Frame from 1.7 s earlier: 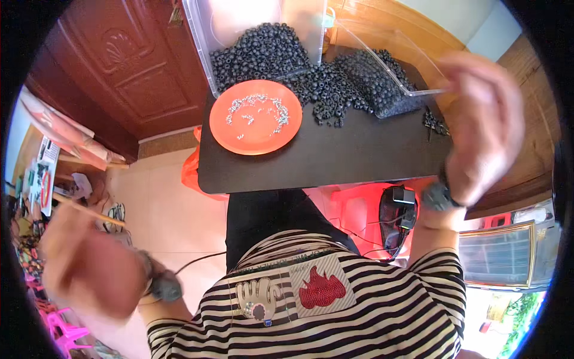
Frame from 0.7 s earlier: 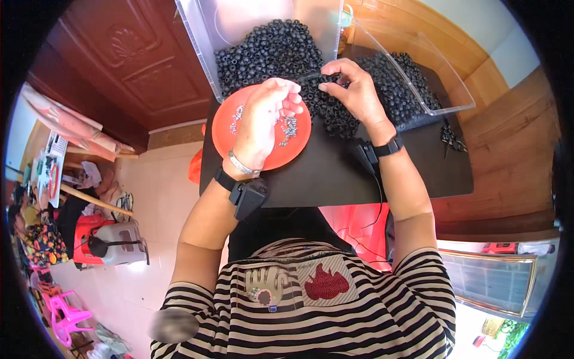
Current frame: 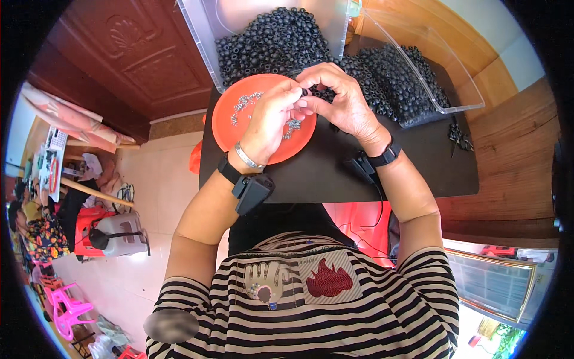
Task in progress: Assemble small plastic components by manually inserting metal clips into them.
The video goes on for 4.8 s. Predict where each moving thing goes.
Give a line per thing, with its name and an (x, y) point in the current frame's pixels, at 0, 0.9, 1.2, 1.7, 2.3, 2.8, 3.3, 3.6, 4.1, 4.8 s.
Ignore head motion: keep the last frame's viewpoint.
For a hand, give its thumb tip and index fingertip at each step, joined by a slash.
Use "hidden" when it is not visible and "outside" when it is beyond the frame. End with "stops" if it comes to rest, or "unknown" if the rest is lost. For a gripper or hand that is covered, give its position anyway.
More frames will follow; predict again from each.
black plastic cap: (305, 92) (303, 86) (343, 79) hidden hidden hidden hidden hidden hidden hidden
left hand: (295, 87)/(304, 93) (288, 83)/(297, 89) (253, 71)/(264, 71) (250, 71)/(259, 71) (249, 72)/(258, 73) (239, 63)/(251, 62) (235, 58)/(247, 57) (242, 62)/(256, 64) (271, 77)/(282, 84) (252, 71)/(264, 75)
right hand: (303, 103)/(303, 86) (307, 93)/(310, 79) (337, 80)/(341, 72) (311, 95)/(309, 89) (285, 99)/(289, 97) (307, 90)/(304, 85) (313, 97)/(310, 91) (307, 89)/(303, 77) (307, 84)/(307, 78) (328, 79)/(326, 71)

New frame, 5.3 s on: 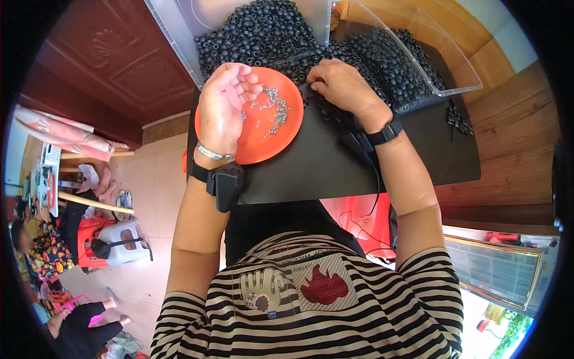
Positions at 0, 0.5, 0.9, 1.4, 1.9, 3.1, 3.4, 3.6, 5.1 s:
black plastic cap: hidden hidden hidden hidden hidden (277, 77) (278, 80) (278, 77) (233, 64)
left hand: (232, 67)/(244, 71) (233, 68)/(245, 72) (234, 68)/(246, 72) (233, 67)/(246, 72) (237, 66)/(249, 70) (265, 75)/(277, 78) (267, 77)/(280, 80) (267, 75)/(279, 80) (222, 64)/(235, 66)
right hand: (315, 86)/(313, 81) (308, 99)/(307, 93) (313, 78)/(314, 74) (308, 78)/(305, 70) (317, 67)/(315, 60) (282, 86)/(277, 71) (282, 87)/(279, 73) (281, 86)/(279, 71) (295, 106)/(288, 102)

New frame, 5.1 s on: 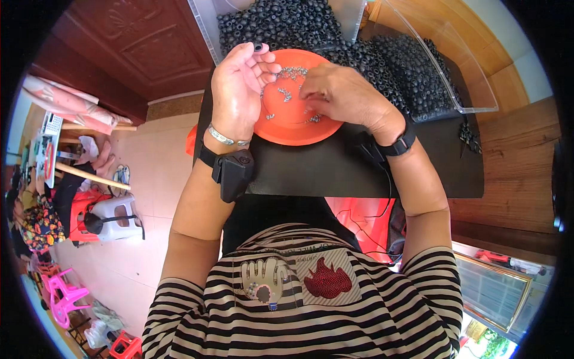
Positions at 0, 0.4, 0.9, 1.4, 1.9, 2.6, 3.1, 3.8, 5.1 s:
black plastic cap: (258, 48) (269, 51) (308, 75) (306, 76) (304, 71) (308, 72) (305, 71) (280, 63) (275, 64)
small silver metal clip: hidden hidden (313, 63) (309, 66) (305, 70) (309, 71) (306, 70) (280, 62) (275, 63)
left hand: (247, 45)/(260, 50) (257, 50)/(270, 55) (299, 71)/(311, 79) (298, 71)/(309, 80) (294, 66)/(305, 74) (294, 66)/(311, 68) (292, 67)/(306, 72) (273, 61)/(284, 65) (267, 63)/(278, 67)
right hand: (315, 100)/(309, 94) (315, 97)/(311, 92) (316, 65)/(318, 65) (311, 75)/(314, 70) (313, 80)/(305, 65) (312, 81)/(307, 63) (314, 78)/(315, 61) (355, 87)/(355, 81) (344, 76)/(344, 72)

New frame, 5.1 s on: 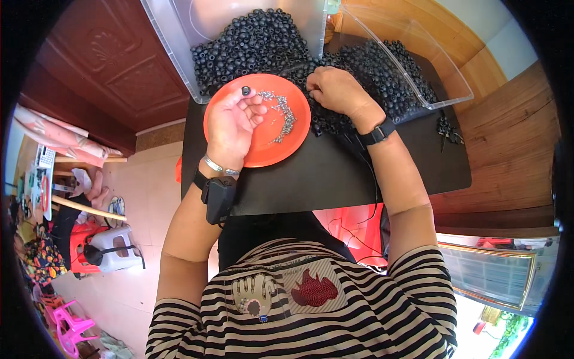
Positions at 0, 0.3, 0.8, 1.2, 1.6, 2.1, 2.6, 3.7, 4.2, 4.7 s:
black plastic cap: (246, 91) (262, 94) (268, 93) (274, 99) (269, 96) (268, 93) (269, 94) (269, 98) (265, 103) (266, 98)
small silver metal clip: (246, 90) (263, 93) (269, 92) hidden hidden hidden hidden hidden hidden hidden
small black plastic insert: hidden (299, 80) (282, 87) (276, 94) (271, 93) (272, 91) (272, 93) hidden hidden (269, 95)
left hand: (238, 90)/(249, 93) (251, 92)/(265, 97) (257, 91)/(272, 97) (265, 96)/(278, 99) (261, 95)/(274, 95) (258, 92)/(272, 90) (257, 90)/(271, 89) (260, 95)/(272, 94) (257, 98)/(269, 97) (256, 94)/(267, 95)
right hand: (314, 92)/(314, 88) (302, 84)/(304, 80) (287, 89)/(282, 84) (281, 95)/(276, 90) (274, 103)/(271, 90) (273, 102)/(272, 83) (275, 96)/(274, 85) (277, 103)/(273, 92) (273, 113)/(271, 105) (272, 96)/(274, 92)

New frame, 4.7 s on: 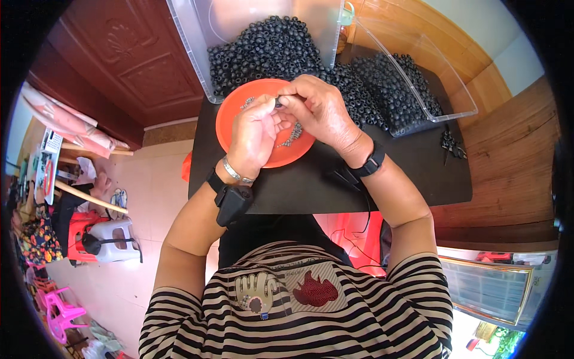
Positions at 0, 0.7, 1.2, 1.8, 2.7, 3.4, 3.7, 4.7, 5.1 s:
left hand: (270, 98)/(280, 100) (270, 100)/(281, 99) (269, 97)/(282, 97) (271, 98)/(283, 104) (273, 96)/(286, 99) (268, 97)/(283, 97) (268, 100)/(283, 100) (258, 94)/(272, 99) (265, 97)/(278, 103)
right hand: (285, 100)/(287, 97) (283, 112)/(282, 100) (283, 106)/(285, 94) (286, 97)/(285, 95) (286, 108)/(288, 94) (283, 111)/(285, 98) (283, 112)/(282, 103) (330, 103)/(330, 95) (331, 95)/(330, 89)

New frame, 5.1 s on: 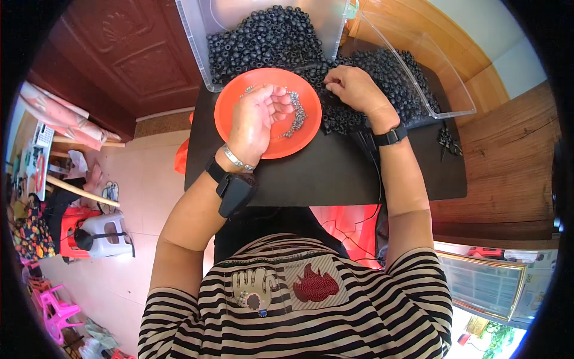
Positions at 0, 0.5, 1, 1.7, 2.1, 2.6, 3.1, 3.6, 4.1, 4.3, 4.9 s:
black plastic cap: hidden hidden (293, 92) (292, 93) (293, 92) (294, 91) (294, 90) (294, 93) (255, 75) (257, 75) (280, 88)
left hand: (267, 86)/(280, 93) (267, 86)/(281, 92) (284, 88)/(294, 94) (283, 88)/(295, 91) (284, 90)/(294, 93) (285, 89)/(296, 90) (291, 91)/(295, 87) (282, 89)/(294, 94) (246, 74)/(258, 77) (249, 75)/(262, 77) (271, 87)/(284, 90)
right hand: (332, 88)/(331, 82) (326, 90)/(325, 80) (298, 101)/(291, 86) (295, 102)/(290, 87) (296, 100)/(292, 86) (296, 101)/(292, 85) (297, 102)/(295, 81) (297, 102)/(296, 87) (296, 104)/(294, 100) (291, 116)/(287, 112) (295, 80)/(293, 79)

